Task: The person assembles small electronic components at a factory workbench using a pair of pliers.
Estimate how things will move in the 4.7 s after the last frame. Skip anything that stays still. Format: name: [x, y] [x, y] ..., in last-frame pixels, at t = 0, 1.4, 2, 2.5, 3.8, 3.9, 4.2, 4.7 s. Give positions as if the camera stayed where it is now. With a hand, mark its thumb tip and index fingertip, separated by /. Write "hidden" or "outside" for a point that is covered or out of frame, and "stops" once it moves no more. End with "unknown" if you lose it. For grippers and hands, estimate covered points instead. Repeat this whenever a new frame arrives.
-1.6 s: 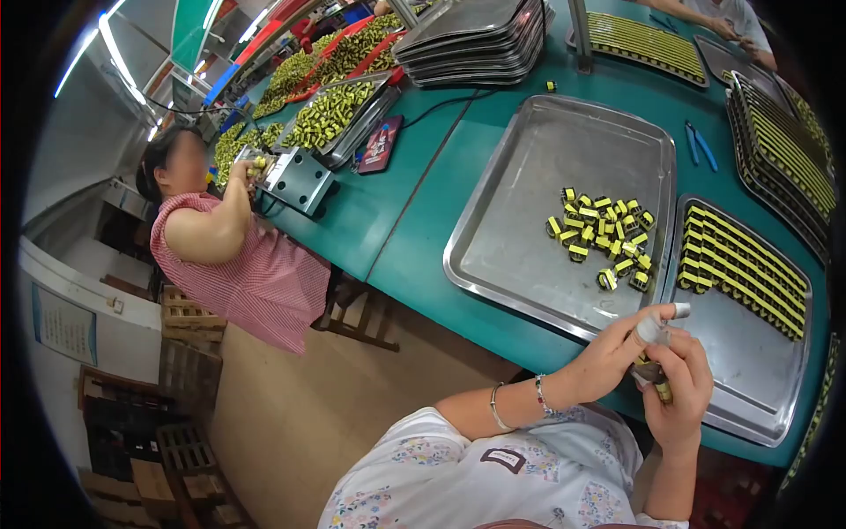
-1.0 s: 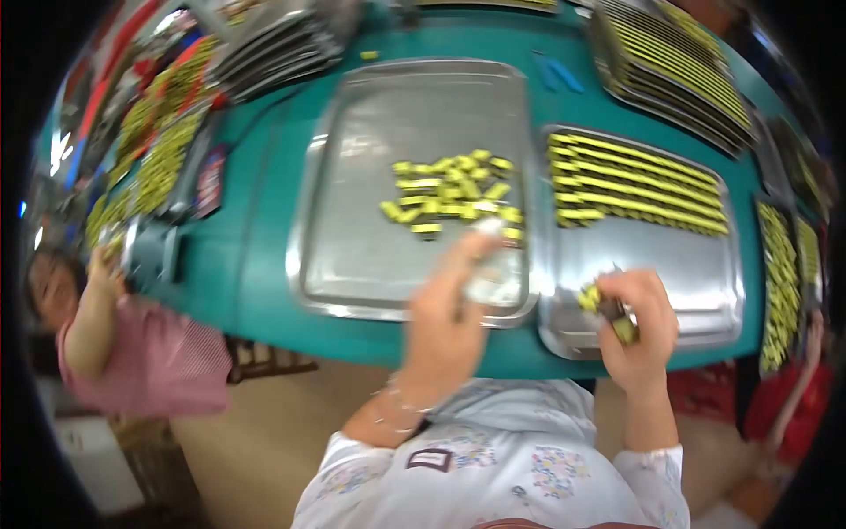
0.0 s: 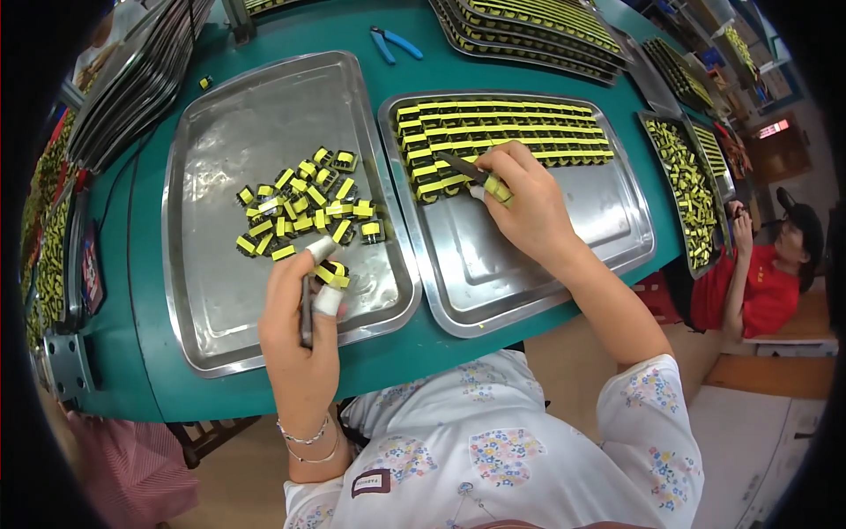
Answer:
pliers with yellow-wrapped handles: [484, 180] [467, 284] [468, 276] [460, 281] [466, 270] [469, 268] [475, 261] [480, 263]
small square metal plate: [307, 312] [375, 298] [372, 296] [369, 307] [380, 310] [379, 311] [387, 308] [361, 294]
yellow and black component: [332, 274] [429, 265] [413, 264] [408, 274] [419, 275] [421, 275] [434, 280] [439, 281]
left hand: [333, 296]/[317, 253] [420, 277]/[408, 244] [421, 281]/[396, 237] [429, 292]/[392, 252] [434, 291]/[396, 256] [433, 291]/[399, 254] [423, 276]/[411, 239] [280, 283]/[344, 221]
right hand: [491, 191]/[483, 169] [483, 295]/[483, 272] [485, 291]/[481, 268] [476, 294]/[474, 274] [464, 290]/[472, 265] [463, 291]/[470, 264] [452, 291]/[434, 260] [446, 303]/[433, 262]

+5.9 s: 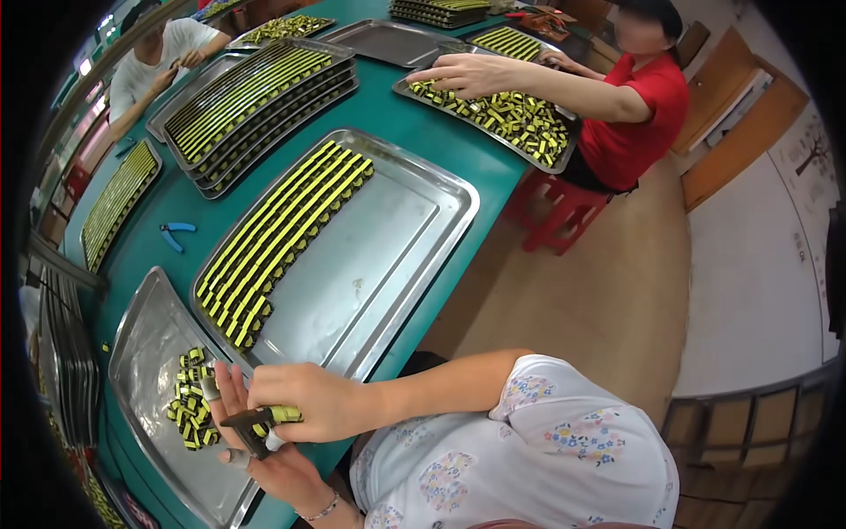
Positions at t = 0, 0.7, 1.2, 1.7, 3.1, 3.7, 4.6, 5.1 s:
pliers with yellow-wrapped handles: [262, 417] [255, 329] [202, 219] [209, 196] [323, 385] [327, 423] [343, 375] [284, 277]
small square metal plate: [247, 436] [254, 434] [273, 434] [262, 444] [258, 432] [288, 431] [265, 434] [267, 419]
yellow and black component: hidden [253, 433] [272, 437] [263, 447] [258, 428] [292, 440] [304, 389] [277, 289]
left hand: [218, 454]/[210, 390] [217, 431]/[224, 392] [242, 424]/[252, 394] [240, 439]/[243, 406] [214, 439]/[227, 385] [250, 443]/[274, 378] [260, 416]/[240, 389] [258, 421]/[238, 394]
right hand: [284, 432]/[261, 412] [260, 338]/[237, 319] [203, 230]/[210, 212] [216, 207]/[222, 192] [328, 390]/[288, 383] [321, 421]/[291, 427] [338, 374]/[300, 375] [300, 277]/[278, 271]

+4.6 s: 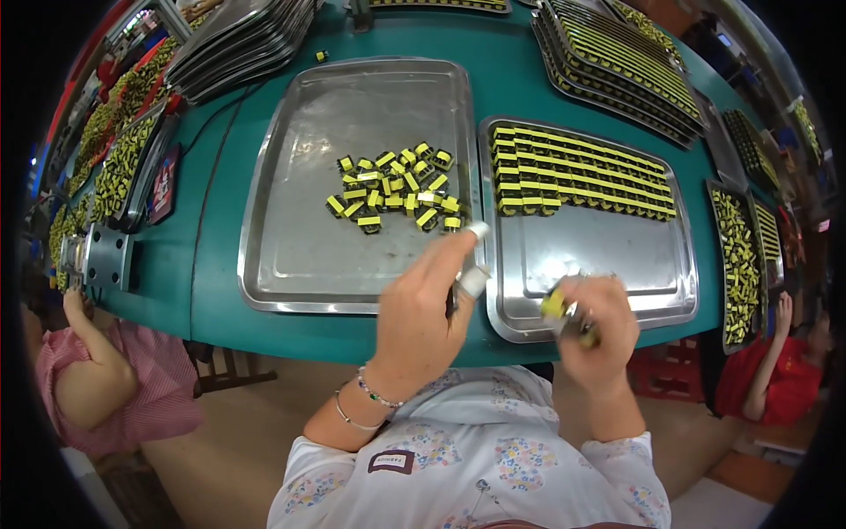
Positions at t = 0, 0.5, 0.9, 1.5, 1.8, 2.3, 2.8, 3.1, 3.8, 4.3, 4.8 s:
pliers with yellow-wrapped handles: [580, 327] [571, 207] [572, 209] [607, 219] [571, 288] [503, 299] [509, 288] [511, 283] stops
small square metal plate: [455, 291] [449, 276] [441, 276] [405, 271] [409, 256] [411, 260] [414, 265] [416, 273] [428, 278] [428, 282] [429, 285]
yellow and black component: [554, 305] [566, 209] stops
yellow and black component: hidden hidden hidden [451, 272] [458, 241] [462, 250] [462, 259] [465, 259] stops
left hand: [477, 276]/[480, 237] [433, 267]/[454, 233] [430, 274]/[444, 235] [440, 260]/[459, 246] [446, 245]/[458, 217] [444, 246]/[465, 225] [455, 259]/[459, 229] [454, 259]/[464, 228] [480, 282]/[465, 242] stops
right hand: [560, 318]/[561, 293] [579, 221]/[575, 199] [578, 220]/[574, 199] [593, 225]/[595, 216] [562, 294]/[552, 274] [520, 312]/[508, 279] [522, 303]/[514, 270] [524, 301]/[517, 269] [520, 296]/[520, 262] [522, 299]/[524, 273] [524, 301]/[526, 276]

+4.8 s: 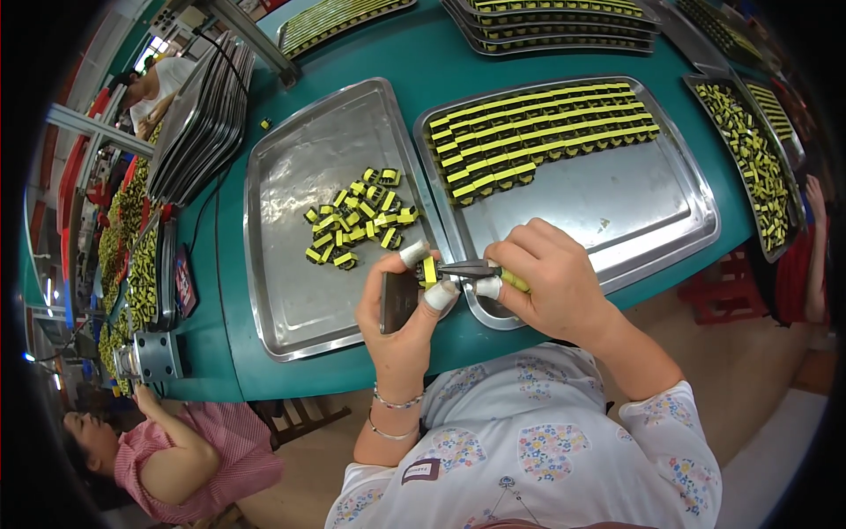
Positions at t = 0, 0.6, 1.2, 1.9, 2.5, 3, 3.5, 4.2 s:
pliers with yellow-wrapped handles: [492, 270] [504, 262] [475, 249] [472, 287] [470, 291] [469, 288] [474, 283] [469, 295]
small square metal plate: [398, 302] [377, 295] [393, 298] [398, 290] [398, 293] [400, 290] [399, 289] [410, 297]
yellow and black component: [428, 271] [417, 268] [442, 274] [434, 288] [433, 291] [434, 288] [438, 285] [431, 295]
left hand: [447, 285]/[418, 252] [412, 275]/[407, 241] [411, 270]/[425, 245] [334, 295]/[395, 212] [327, 302]/[389, 205] [338, 293]/[397, 207] [330, 290]/[394, 210] [343, 309]/[395, 209]
right hand: [510, 283]/[499, 259] [490, 282]/[496, 255] [455, 286]/[438, 265] [466, 302]/[442, 271] [463, 304]/[440, 276] [463, 301]/[439, 271] [462, 296]/[441, 266] [465, 304]/[442, 277]

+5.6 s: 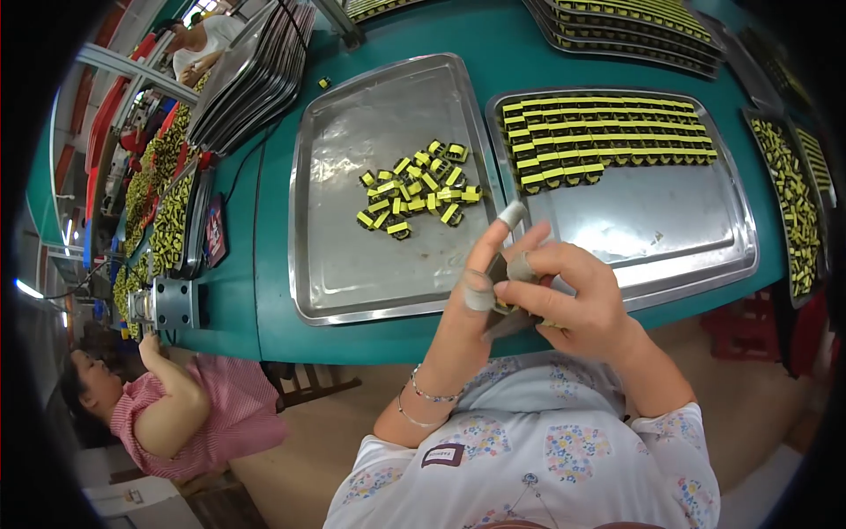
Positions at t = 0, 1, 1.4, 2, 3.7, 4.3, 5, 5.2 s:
pliers with yellow-wrapped handles: [543, 315] [610, 168] [612, 170] [644, 202] [666, 214] [576, 269] stops
small square metal plate: [500, 294] [356, 234] [384, 148] [430, 188] [391, 187] [466, 251] [484, 272] [487, 271]
yellow and black component: [504, 304] [610, 173] stops
yellow and black component: hidden hidden hidden hidden [417, 182] [513, 239] [531, 266] [533, 267]
pile of yellow and black components: [418, 188] [418, 188] [418, 188] [428, 216] [426, 242] stops
left hand: [462, 263]/[511, 213] [385, 214]/[390, 189] [401, 143]/[410, 127] [437, 190]/[450, 178] [407, 194]/[420, 173] [500, 246]/[507, 217] [522, 269]/[532, 240] [524, 272]/[536, 242]
right hand: [536, 305]/[504, 288] [620, 181]/[615, 157] [620, 184]/[615, 160] [640, 213]/[640, 184] [653, 217]/[652, 203] [588, 284]/[578, 248] [595, 280]/[589, 252] [596, 279]/[590, 254]

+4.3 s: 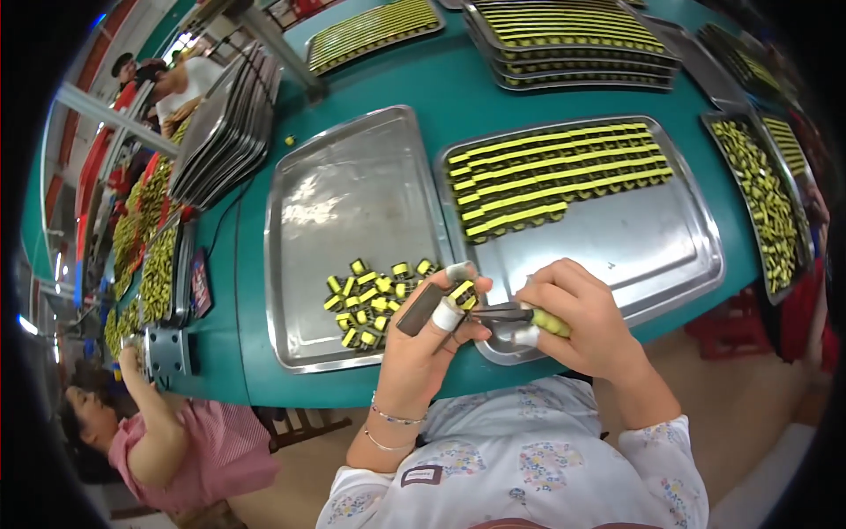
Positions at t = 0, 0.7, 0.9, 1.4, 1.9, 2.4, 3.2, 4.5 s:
small square metal plate: [420, 309] [437, 327] [439, 327] [433, 328] [434, 337] [433, 337] [430, 330] [443, 322]
yellow and black component: [463, 295] [480, 318] [482, 319] [471, 307] [471, 308] [469, 307] [463, 300] [484, 306]
left hand: [449, 304]/[458, 274] [470, 323]/[482, 293] [471, 326]/[485, 295] [480, 319]/[467, 285] [486, 322]/[463, 293] [486, 321]/[460, 289] [475, 313]/[452, 285] [472, 313]/[478, 282]

